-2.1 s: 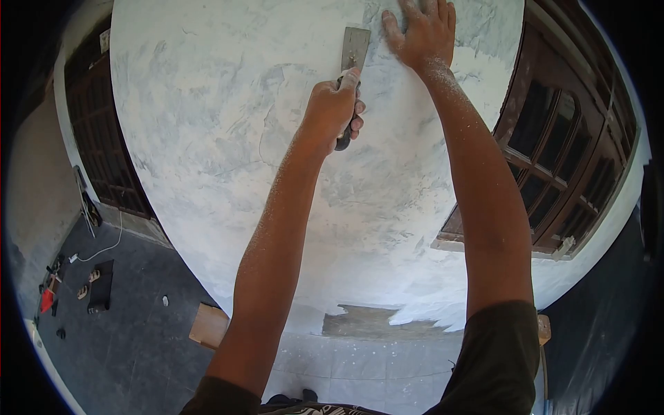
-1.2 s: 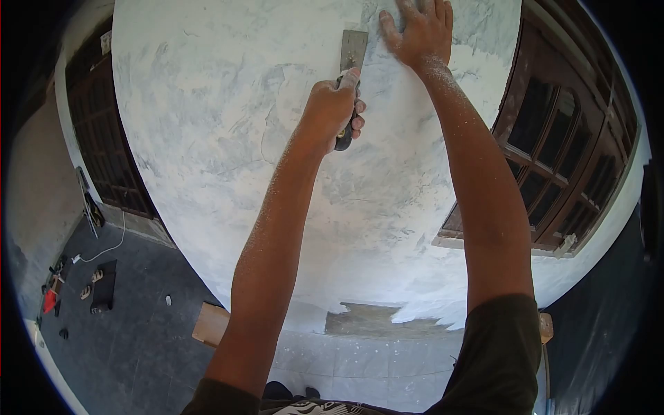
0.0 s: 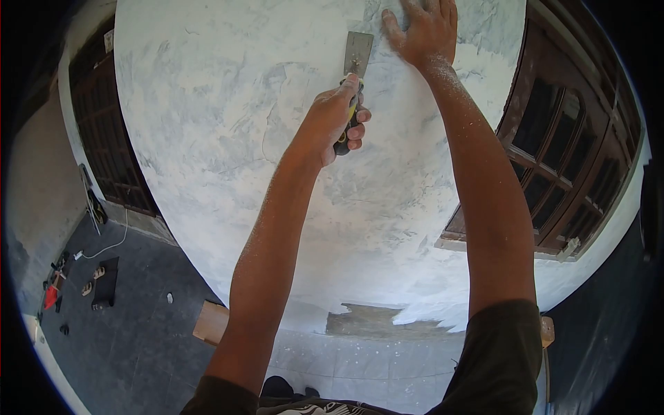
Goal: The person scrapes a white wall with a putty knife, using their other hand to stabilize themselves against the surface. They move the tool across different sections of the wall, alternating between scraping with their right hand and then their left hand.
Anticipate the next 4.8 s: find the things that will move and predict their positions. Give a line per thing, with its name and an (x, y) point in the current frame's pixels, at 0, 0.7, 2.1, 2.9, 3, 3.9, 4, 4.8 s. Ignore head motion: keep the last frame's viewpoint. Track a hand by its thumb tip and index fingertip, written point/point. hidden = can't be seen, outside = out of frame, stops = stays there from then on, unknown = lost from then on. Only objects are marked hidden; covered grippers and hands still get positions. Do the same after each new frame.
putty knife with black and yellow handle: (352, 84) (351, 80) (352, 82) (352, 75) (352, 61) (352, 68) (353, 69) (354, 56)
left hand: (356, 71)/(358, 97) (353, 70)/(357, 93) (356, 71)/(360, 95) (354, 67)/(358, 91) (354, 56)/(359, 80) (354, 57)/(359, 83) (356, 58)/(359, 84) (358, 51)/(362, 75)

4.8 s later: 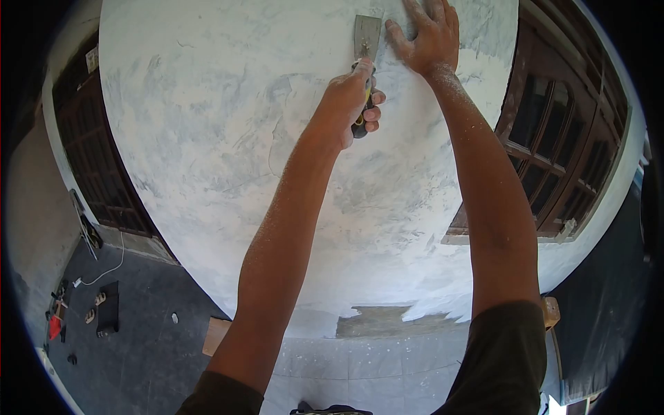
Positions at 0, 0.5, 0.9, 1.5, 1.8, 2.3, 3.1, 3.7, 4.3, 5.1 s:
putty knife with black and yellow handle: (364, 66) (365, 73) (365, 81) (365, 55) (366, 55) (368, 70) (368, 70) (367, 64) (369, 43) (369, 56)
left hand: (367, 61)/(372, 85) (368, 63)/(373, 87) (369, 69)/(374, 93) (368, 50)/(373, 75) (369, 50)/(373, 77) (370, 60)/(376, 83) (372, 58)/(377, 79) (369, 53)/(376, 76) (371, 39)/(375, 60) (371, 51)/(377, 70)

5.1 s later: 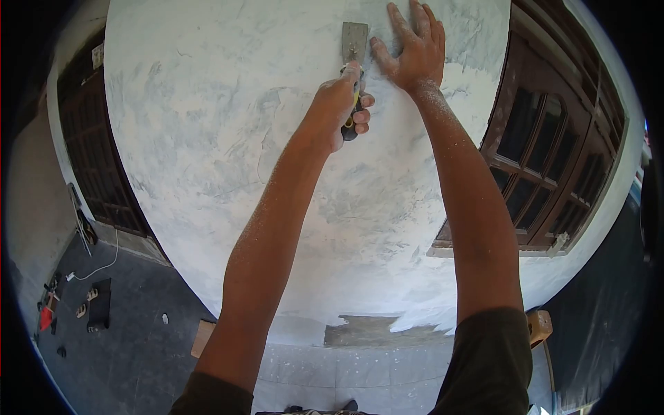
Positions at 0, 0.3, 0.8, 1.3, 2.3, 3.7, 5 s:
putty knife with black and yellow handle: (353, 72) (353, 60) (353, 76) (355, 53) (356, 49) (356, 40) (352, 60)
left hand: (355, 66)/(360, 85) (355, 55)/(360, 74) (357, 62)/(360, 81) (355, 49)/(360, 66) (358, 44)/(363, 61) (357, 38)/(362, 52) (355, 46)/(360, 64)

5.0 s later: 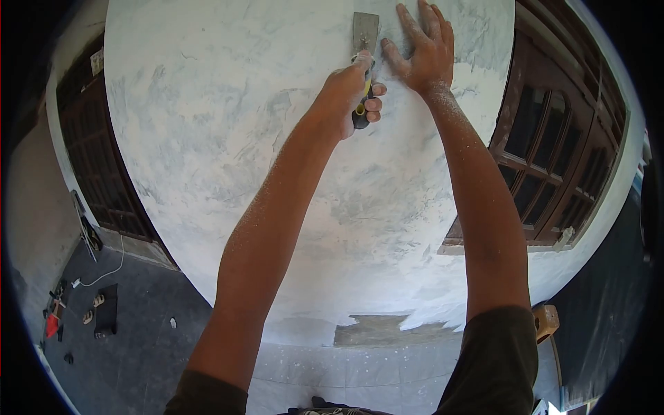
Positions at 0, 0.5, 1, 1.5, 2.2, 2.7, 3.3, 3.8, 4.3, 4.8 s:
putty knife with black and yellow handle: (364, 61) (371, 32) (369, 42) (370, 52) (373, 49) (371, 27) (369, 48) (373, 26) (371, 41) (371, 22)
left hand: (368, 47)/(373, 65) (373, 29)/(379, 46) (374, 36)/(378, 51) (373, 40)/(379, 58) (373, 35)/(380, 52) (371, 24)/(381, 40) (372, 36)/(376, 53) (372, 18)/(378, 36) (372, 28)/(379, 46) (373, 14)/(379, 33)

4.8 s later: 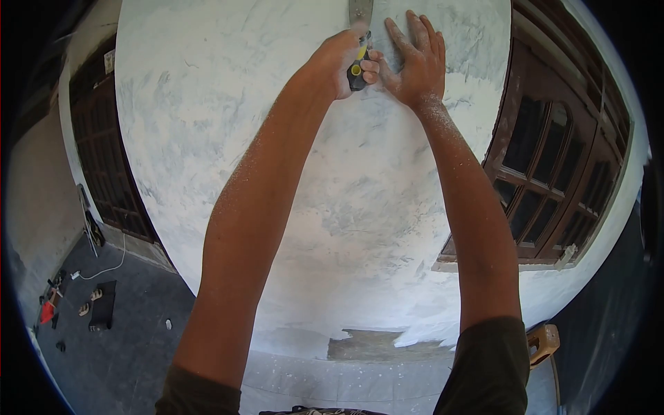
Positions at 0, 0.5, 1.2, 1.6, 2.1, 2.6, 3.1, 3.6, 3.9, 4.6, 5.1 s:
putty knife with black and yellow handle: (360, 33) (360, 30) (360, 29) (360, 35) (362, 37) (361, 17) (361, 42) (360, 41) (362, 38) (361, 31) (364, 35)

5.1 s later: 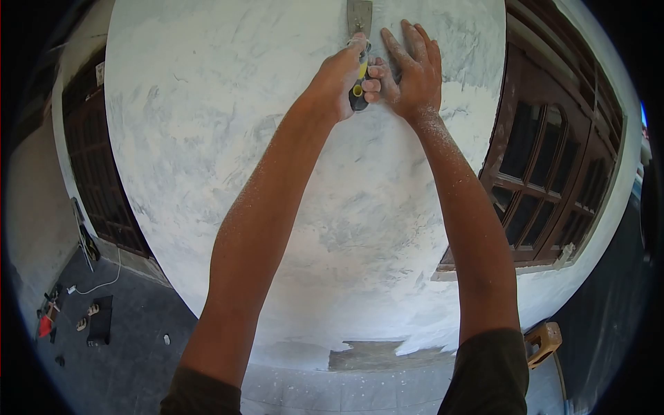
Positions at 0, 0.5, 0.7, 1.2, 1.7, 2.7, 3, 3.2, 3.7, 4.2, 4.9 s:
putty knife with black and yellow handle: (359, 46) (356, 27) (353, 60) (357, 28) (355, 67) (356, 35) (355, 36) (358, 69) (351, 49) (355, 23) (355, 23)
left hand: (362, 28)/(373, 50) (355, 23)/(364, 45) (354, 43)/(362, 67) (356, 21)/(365, 45) (355, 55)/(363, 80) (356, 31)/(365, 53) (357, 30)/(365, 57) (359, 53)/(367, 78) (354, 38)/(361, 60) (354, 19)/(363, 41) (355, 19)/(361, 42)

